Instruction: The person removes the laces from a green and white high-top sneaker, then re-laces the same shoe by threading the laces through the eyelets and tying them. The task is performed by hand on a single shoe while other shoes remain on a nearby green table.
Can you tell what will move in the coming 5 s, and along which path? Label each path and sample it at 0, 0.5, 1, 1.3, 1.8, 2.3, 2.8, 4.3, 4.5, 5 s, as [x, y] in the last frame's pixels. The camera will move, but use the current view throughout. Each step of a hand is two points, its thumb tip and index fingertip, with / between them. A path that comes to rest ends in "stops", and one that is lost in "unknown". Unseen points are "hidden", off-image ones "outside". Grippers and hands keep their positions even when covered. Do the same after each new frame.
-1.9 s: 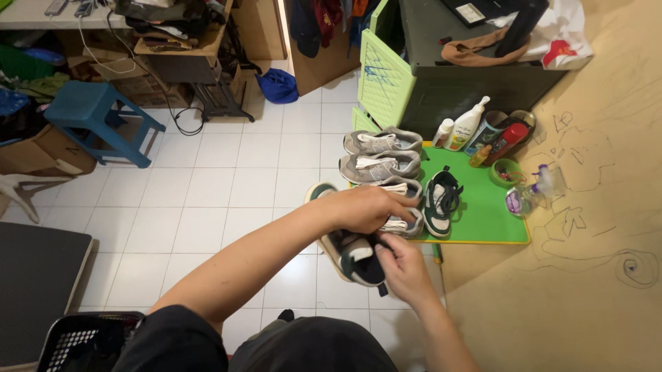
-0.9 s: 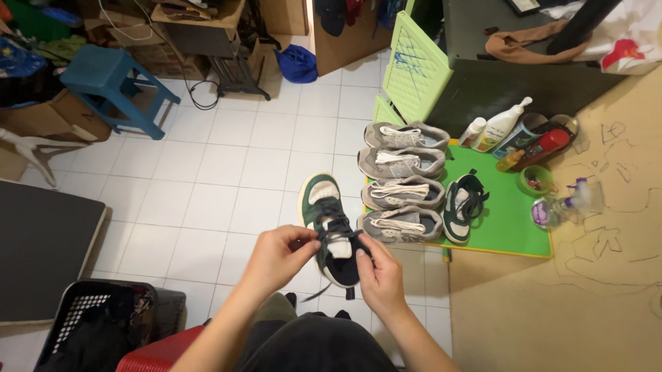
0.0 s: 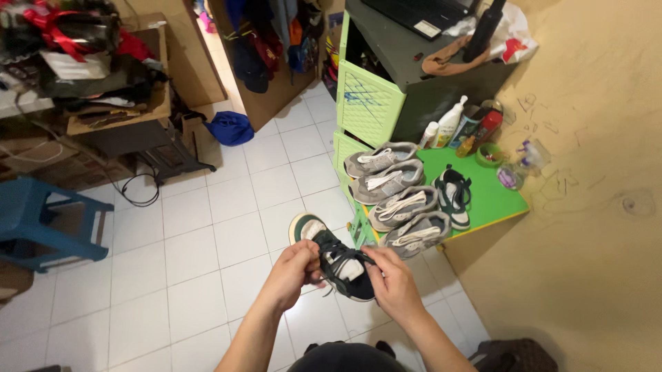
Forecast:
green and white high-top sneaker: [333, 257] [341, 250] [359, 242] [369, 235] [374, 227] [353, 224] [332, 236] [332, 265] [337, 270] [344, 276]
dark shoelace: [330, 255] [329, 250] [325, 233] [321, 232] [323, 225] [354, 209] [364, 249] hidden hidden [361, 270]
left hand: [313, 253]/[315, 256] [313, 253]/[314, 251] [298, 228]/[303, 227] [293, 236]/[288, 233] [277, 229]/[273, 206] [351, 258]/[332, 223] [310, 263]/[313, 230] [325, 272]/[312, 244] [327, 264]/[321, 247] [333, 263]/[328, 259]
right hand: [371, 264]/[364, 248] [380, 263]/[376, 248] [397, 252]/[393, 239] [407, 245]/[403, 231] [406, 240]/[403, 227] [380, 254]/[373, 237] [396, 258]/[390, 252] [343, 267]/[347, 260] [346, 268]/[349, 260] [353, 272]/[363, 267]

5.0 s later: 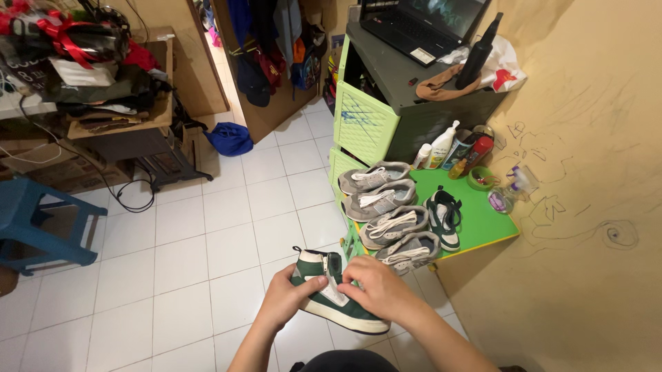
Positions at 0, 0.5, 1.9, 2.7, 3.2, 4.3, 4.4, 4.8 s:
green and white high-top sneaker: [333, 293] [338, 299] [330, 291] [334, 281] [332, 282] [316, 272] [321, 275] [330, 273]
dark shoelace: [350, 288] [352, 292] [346, 283] [349, 272] [349, 274] [352, 262] [354, 251] [356, 269]
left hand: [322, 279]/[317, 274] [325, 282]/[322, 275] [324, 280]/[307, 266] [333, 274]/[312, 258] [332, 277]/[312, 262] [309, 265]/[291, 258] [312, 267]/[297, 257] [310, 265]/[307, 256]
right hand: [342, 290]/[351, 285] [351, 295]/[352, 282] [345, 289]/[350, 282] [346, 281]/[347, 266] [349, 285]/[354, 277] [409, 242]/[412, 243] [403, 236]/[409, 225] [374, 287]/[365, 256]

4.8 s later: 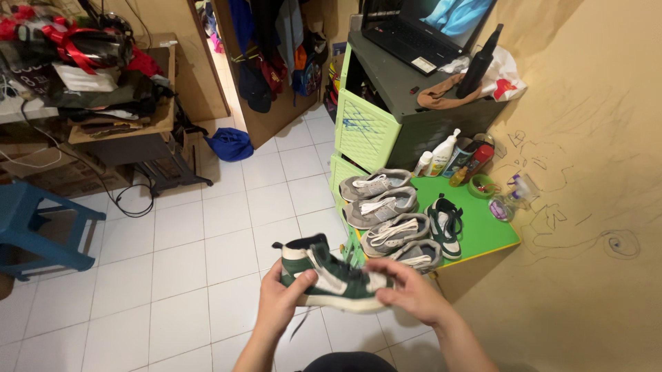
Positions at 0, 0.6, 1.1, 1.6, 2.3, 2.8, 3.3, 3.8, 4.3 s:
green and white high-top sneaker: [331, 279] [372, 286] [364, 266] [357, 260] [356, 271] [350, 266] [316, 240] [307, 231] [309, 202]
dark shoelace: [351, 275] [351, 275] [351, 275] [351, 249] [341, 267] [366, 252] [378, 263] [345, 282] [318, 209]
left hand: [311, 271]/[308, 262] [330, 297]/[339, 282] [327, 278]/[332, 267] [326, 275]/[327, 258] [330, 279]/[329, 266] [321, 269]/[319, 261] [294, 250]/[290, 242] [286, 241]/[284, 229] [281, 220]/[277, 210]
right hand: [375, 294]/[366, 263] [418, 269]/[396, 230] [405, 256]/[415, 219] [371, 266]/[373, 254] [357, 272]/[353, 264] [405, 264]/[403, 240] [452, 283]/[450, 259] [406, 360]/[387, 325] [378, 287]/[385, 252]

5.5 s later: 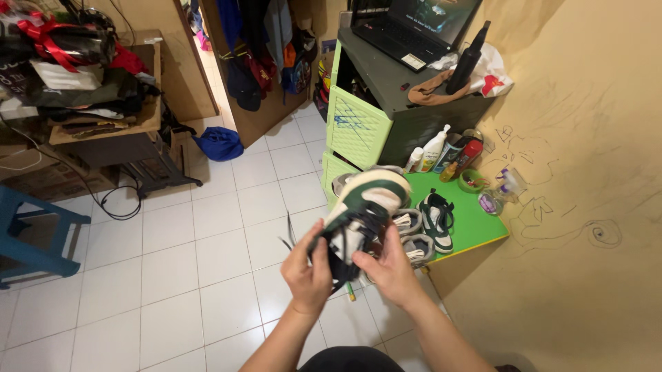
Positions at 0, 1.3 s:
green and white high-top sneaker: [357, 227] [362, 271]
dark shoelace: [362, 223] [360, 259]
left hand: [320, 239]/[318, 225] [339, 267]/[346, 273]
right hand: [358, 256]/[374, 214] [372, 275]/[369, 246]

